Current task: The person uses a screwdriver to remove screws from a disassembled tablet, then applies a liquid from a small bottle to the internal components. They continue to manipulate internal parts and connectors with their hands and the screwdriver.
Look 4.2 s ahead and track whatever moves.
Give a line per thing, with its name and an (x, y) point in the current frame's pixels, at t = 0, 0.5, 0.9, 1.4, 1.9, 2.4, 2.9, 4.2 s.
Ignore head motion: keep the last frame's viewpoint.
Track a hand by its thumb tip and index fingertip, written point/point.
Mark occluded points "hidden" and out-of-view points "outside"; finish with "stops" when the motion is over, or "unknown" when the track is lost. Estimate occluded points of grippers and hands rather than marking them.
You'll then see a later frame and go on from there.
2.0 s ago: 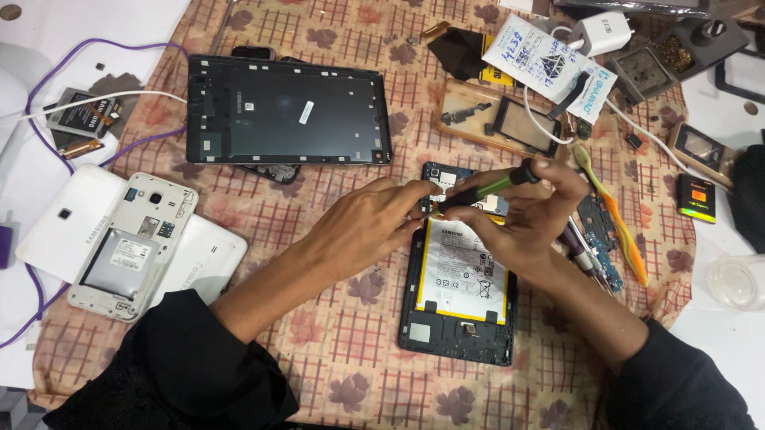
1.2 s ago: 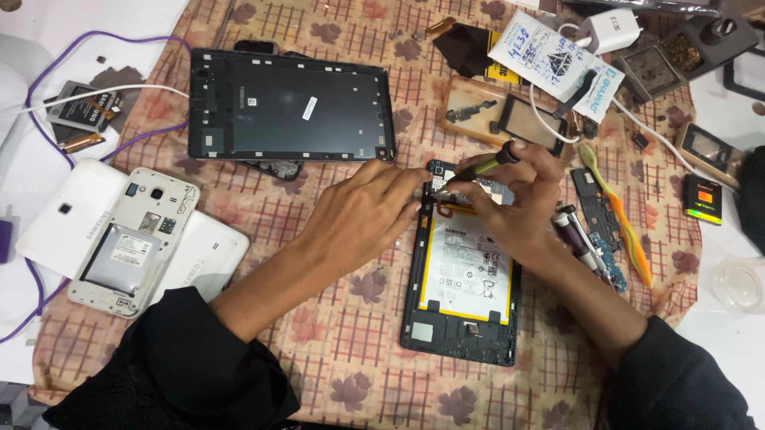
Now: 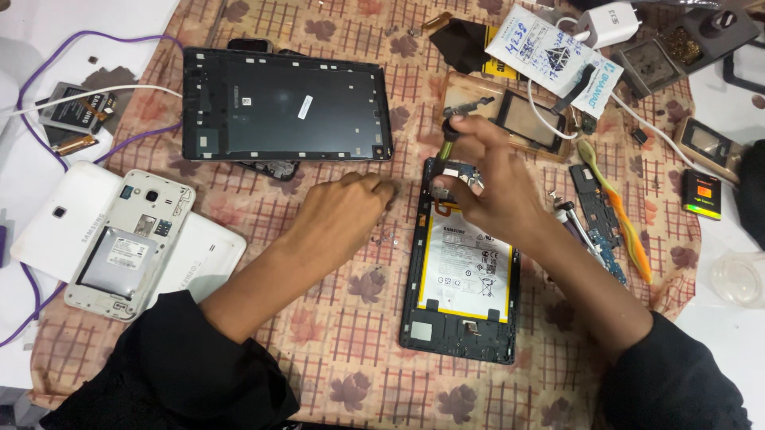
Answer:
green and black screwdriver: (446, 149) (464, 163) (459, 148) (464, 152) (458, 156) (456, 146) (452, 159) (441, 168)
left hand: (350, 202)/(381, 183) (333, 199)/(382, 173) (314, 188)/(365, 145) (342, 196)/(367, 200) (358, 208)/(378, 197) (377, 207)/(396, 189) (383, 211)/(391, 195) (400, 221)/(401, 208)
right hand: (438, 180)/(464, 131) (445, 181)/(485, 130) (450, 176)/(481, 128) (449, 173)/(485, 121) (437, 178)/(478, 123) (446, 180)/(479, 123) (439, 182)/(470, 141) (433, 180)/(464, 136)

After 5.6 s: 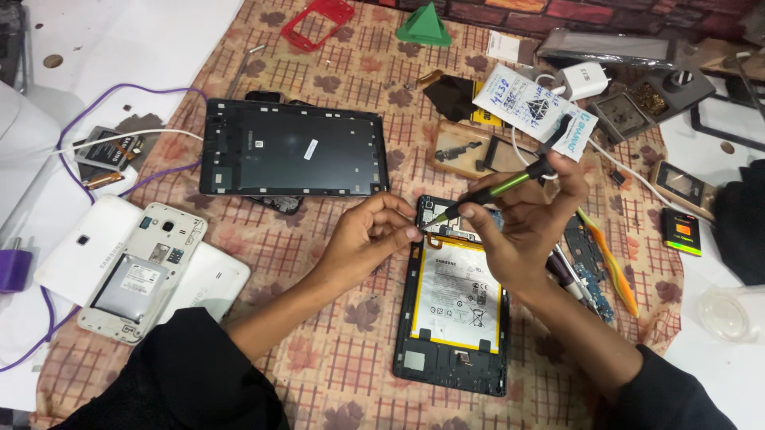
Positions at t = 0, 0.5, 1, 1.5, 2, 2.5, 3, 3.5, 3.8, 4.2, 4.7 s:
green and black screwdriver: (490, 191) (498, 200) (502, 203) (494, 212) (499, 213) (536, 212) (534, 210) (523, 208) (516, 205) (511, 221) (515, 198)
left hand: (412, 231)/(411, 216) (414, 225)/(412, 207) (413, 226)/(414, 207) (409, 222)/(409, 209) (403, 210)/(414, 194) (443, 299)/(449, 239) (457, 311)/(469, 239) (457, 311)/(466, 240) stops
right hand: (466, 205)/(540, 165) (472, 209)/(558, 173) (473, 213)/(566, 180) (469, 227)/(550, 197) (478, 226)/(557, 197) (521, 223)/(574, 192) (520, 221)/(571, 186) (511, 220)/(559, 184) (510, 222)/(548, 184) (489, 229)/(530, 199) (501, 221)/(539, 179)

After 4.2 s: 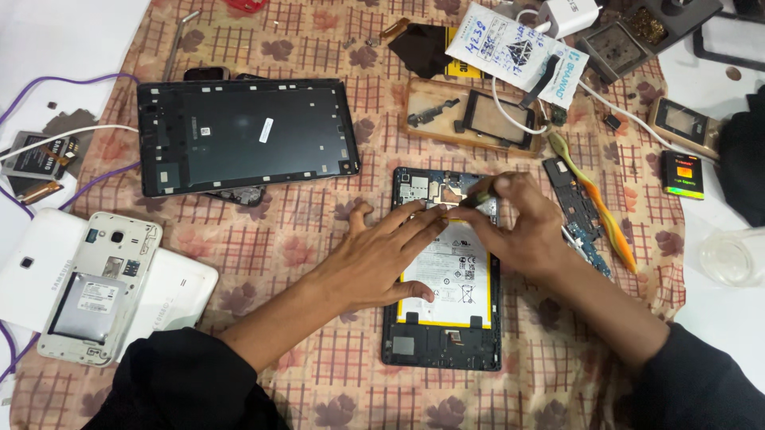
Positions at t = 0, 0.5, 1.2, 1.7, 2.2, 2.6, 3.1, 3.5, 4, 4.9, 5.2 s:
green and black screwdriver: (482, 198) (484, 174) (480, 174) (489, 173) (484, 177) (489, 163) (489, 177) (515, 175) (523, 197) (509, 210) (509, 242)
left hand: (434, 299)/(439, 223) (435, 297)/(438, 224) (435, 296)/(439, 222) (434, 295)/(438, 224) (336, 215)/(359, 200) (348, 246)/(358, 238) (347, 253)/(362, 240) (335, 239)/(351, 250) (334, 239)/(339, 253) (388, 249)/(384, 246) (419, 264)/(401, 253)
right hand: (462, 207)/(498, 175) (474, 198)/(506, 152) (476, 192)/(504, 150) (476, 185)/(525, 135) (474, 201)/(510, 170) (477, 190)/(514, 142) (471, 191)/(519, 150) (490, 185)/(559, 151) (490, 208)/(573, 179) (484, 223)/(564, 187) (483, 255)/(579, 221)

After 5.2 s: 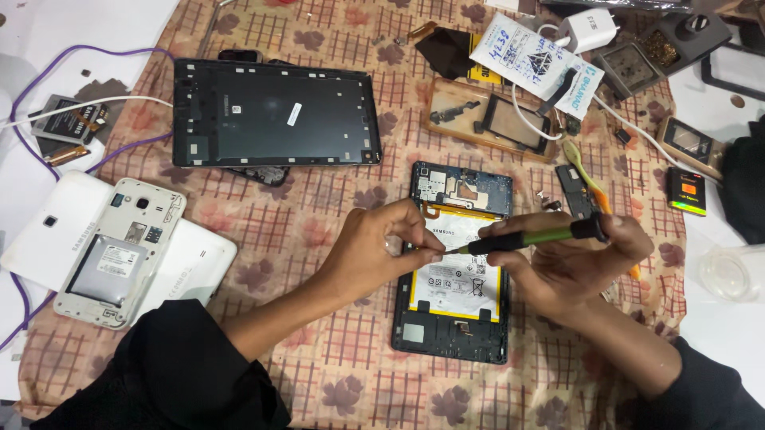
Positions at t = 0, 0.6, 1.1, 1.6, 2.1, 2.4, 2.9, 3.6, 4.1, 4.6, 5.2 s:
green and black screwdriver: (526, 238) (525, 244) (526, 248) (500, 235) (464, 137) (452, 146) (450, 151) (472, 148) (470, 175) (465, 194) (477, 189)
left hand: (432, 256)/(416, 243) (433, 251)/(409, 239) (433, 250)/(413, 239) (400, 206)/(407, 195) (434, 282)/(436, 217) (433, 280)/(432, 215) (435, 279)/(433, 215) (409, 214)/(404, 203) (408, 217)/(403, 212) (409, 218)/(405, 211) (416, 224)/(414, 207)
right hand: (498, 250)/(599, 220) (507, 257)/(560, 242) (498, 252)/(572, 233) (483, 238)/(552, 210) (452, 158)/(492, 109) (443, 166)/(478, 120) (443, 168)/(475, 123) (452, 167)/(518, 112) (446, 190)/(507, 145) (447, 210)/(510, 169) (455, 202)/(528, 161)

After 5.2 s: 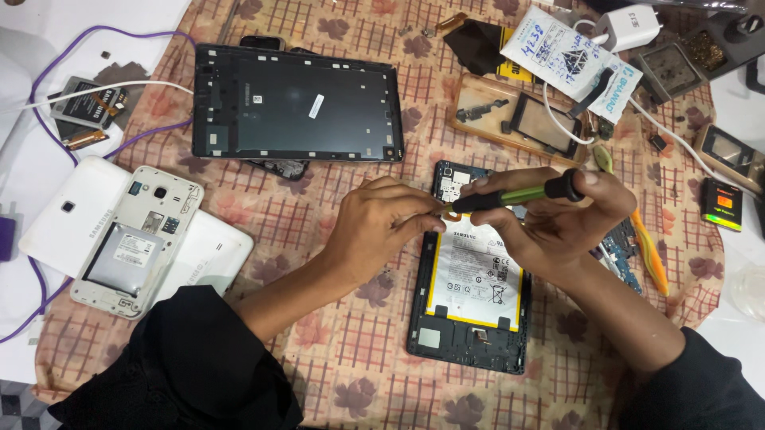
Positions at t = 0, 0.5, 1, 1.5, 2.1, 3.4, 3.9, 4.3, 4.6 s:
green and black screwdriver: (512, 196) (499, 152) (486, 150) (482, 154) (465, 160) (467, 148) (480, 146) (475, 149) (465, 148)
left hand: (440, 227)/(438, 209) (435, 231)/(426, 199) (442, 250)/(433, 205) (443, 253)/(431, 205) (444, 254)/(432, 207) (442, 259)/(436, 202) (443, 255)/(437, 202) stops
right hand: (485, 207)/(572, 171) (476, 166)/(541, 126) (471, 167)/(519, 123) (468, 171)/(512, 130) (460, 178)/(492, 139) (456, 172)/(492, 129) (472, 157)/(514, 117) (456, 161)/(503, 115) (456, 162)/(488, 119)

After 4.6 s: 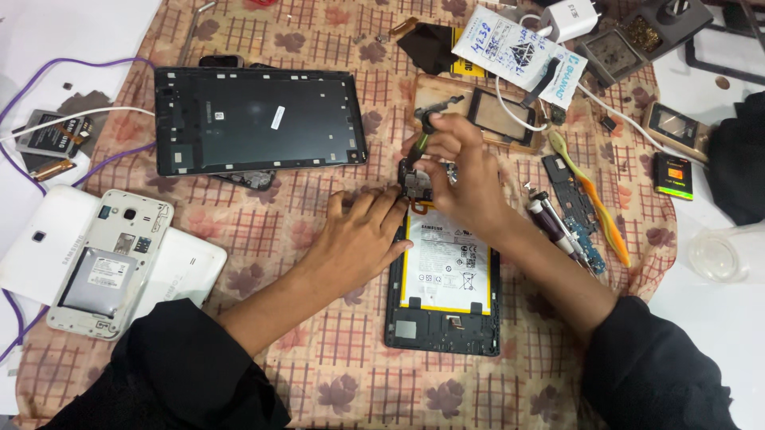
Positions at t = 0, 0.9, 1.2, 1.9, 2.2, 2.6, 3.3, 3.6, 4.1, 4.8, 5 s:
green and black screwdriver: (420, 145) (427, 136) (425, 158) (599, 187) (590, 214) (586, 213) (583, 209) (586, 204) (562, 241) (500, 389) (503, 378)
small blue circuit board: (591, 248) (591, 248) (591, 248) (591, 248) (591, 248) (591, 248) (581, 240) (585, 234) (532, 275) (452, 338) (454, 337)
left hand: (410, 247)/(399, 200) (408, 248)/(399, 200) (408, 249)/(397, 202) (410, 272)/(398, 200) (409, 270)/(398, 200) (410, 267)/(399, 199) (410, 260)/(403, 200) (410, 259)/(403, 200) (409, 246)/(399, 196) (409, 241)/(402, 203) (409, 240)/(402, 202)
right hand: (414, 159)/(436, 114) (407, 166)/(446, 108) (402, 170)/(445, 120) (589, 205)/(595, 187) (580, 245)/(588, 229) (581, 237)/(583, 219) (577, 223)/(577, 199) (576, 231)/(591, 219) (555, 245)/(554, 239) (486, 353)/(501, 360) (489, 354)/(492, 355)

